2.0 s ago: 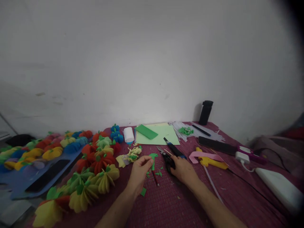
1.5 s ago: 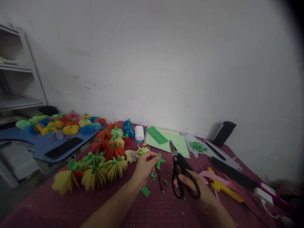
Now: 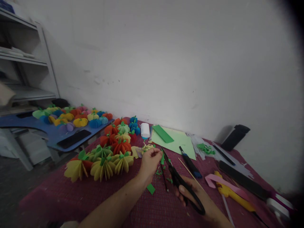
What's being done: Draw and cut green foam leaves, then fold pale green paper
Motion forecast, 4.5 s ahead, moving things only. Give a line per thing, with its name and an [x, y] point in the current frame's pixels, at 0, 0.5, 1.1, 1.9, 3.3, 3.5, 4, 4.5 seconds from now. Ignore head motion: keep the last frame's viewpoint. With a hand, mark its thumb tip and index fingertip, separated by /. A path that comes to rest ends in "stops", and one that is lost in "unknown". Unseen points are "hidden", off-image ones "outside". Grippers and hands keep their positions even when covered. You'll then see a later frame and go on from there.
black-handled scissors: [178, 179] [178, 180] [186, 167] [186, 168] [178, 176] [175, 179] stops
green foam leaf piece: [162, 158] [162, 159] [170, 164] [176, 166] [163, 152] stops
left hand: [163, 152]/[162, 155] [163, 152]/[162, 155] [170, 158]/[168, 161] [180, 170]/[176, 173] [167, 153]/[163, 157] stops
right hand: [178, 187]/[172, 185] [178, 187]/[172, 186] [180, 176]/[179, 166] [178, 174]/[182, 164] [178, 184]/[169, 172] [174, 187]/[165, 176] [172, 186]/[168, 185] [173, 186]/[172, 191]

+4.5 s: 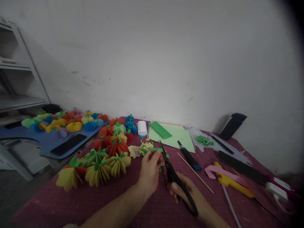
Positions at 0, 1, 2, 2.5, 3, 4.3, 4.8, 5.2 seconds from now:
right hand: [171, 184]/[171, 189] [171, 186]/[168, 185] [168, 188]/[165, 181] [167, 188]/[165, 182] [177, 182]/[169, 178] [177, 187]/[170, 184] stops

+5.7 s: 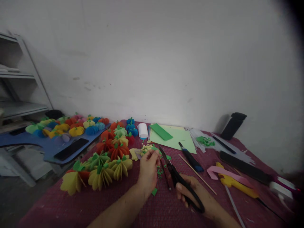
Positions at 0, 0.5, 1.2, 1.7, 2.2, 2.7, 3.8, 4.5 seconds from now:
black-handled scissors: [176, 177] [185, 163] stops
green foam leaf piece: [156, 150] [169, 157] [177, 167] [178, 167] [179, 173] [175, 165] [178, 169] [177, 169]
left hand: [159, 151]/[157, 156] [166, 156]/[165, 160] [179, 169]/[179, 174] [179, 169]/[178, 174] [179, 170]/[179, 175] [172, 161]/[171, 166] [178, 165]/[177, 165] [178, 167]/[177, 164]
right hand: [175, 184]/[170, 182] [190, 170]/[189, 162] [182, 167]/[178, 173] [181, 170]/[178, 174] [179, 173]/[179, 179] [183, 172]/[182, 175] [182, 171]/[178, 170] [181, 172]/[179, 171]

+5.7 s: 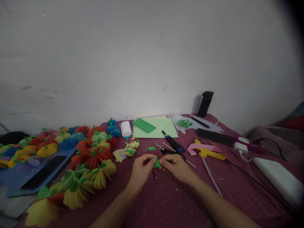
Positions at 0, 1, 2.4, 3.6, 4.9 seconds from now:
green foam leaf piece: [157, 163] [159, 191] [160, 196] [163, 191] [165, 189]
red and black pencil: [155, 175] [155, 175] [173, 185] [170, 190] [183, 172]
left hand: [156, 160]/[158, 157] [148, 213]/[164, 200] outside/[168, 210] outside/[171, 203] outside/[172, 200]
right hand: [160, 160]/[162, 169] [162, 194]/[160, 186] [167, 184]/[166, 185] [167, 187]/[166, 188] [172, 182]/[172, 185]

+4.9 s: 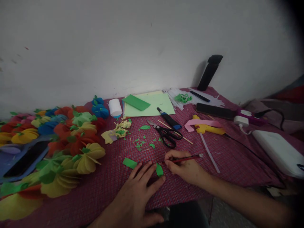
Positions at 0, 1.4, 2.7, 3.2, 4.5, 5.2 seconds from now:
red and black pencil: [183, 159] [182, 160] [183, 159] [184, 162] [186, 167] [186, 161]
left hand: [162, 223]/[166, 179] outside/[167, 179] [150, 212]/[163, 182] [150, 214]/[164, 183] unknown
right hand: [167, 162]/[167, 165] [166, 162]/[165, 166] [167, 165]/[167, 169] [168, 170]/[168, 174] [170, 173]/[168, 178] [168, 165]/[168, 167]

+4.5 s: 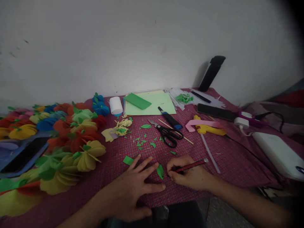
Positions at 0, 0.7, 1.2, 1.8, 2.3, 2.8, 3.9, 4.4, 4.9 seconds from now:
red and black pencil: [188, 167] [187, 161] [185, 162] [187, 159] [186, 164] [188, 164] [188, 163] [188, 167] [193, 157]
right hand: [171, 173]/[169, 177] [169, 164]/[169, 167] [168, 166]/[167, 168] [169, 163]/[168, 166] [169, 167]/[168, 171] [170, 168]/[170, 171] [172, 168]/[172, 172] [171, 171]/[169, 175] [171, 161]/[171, 164]

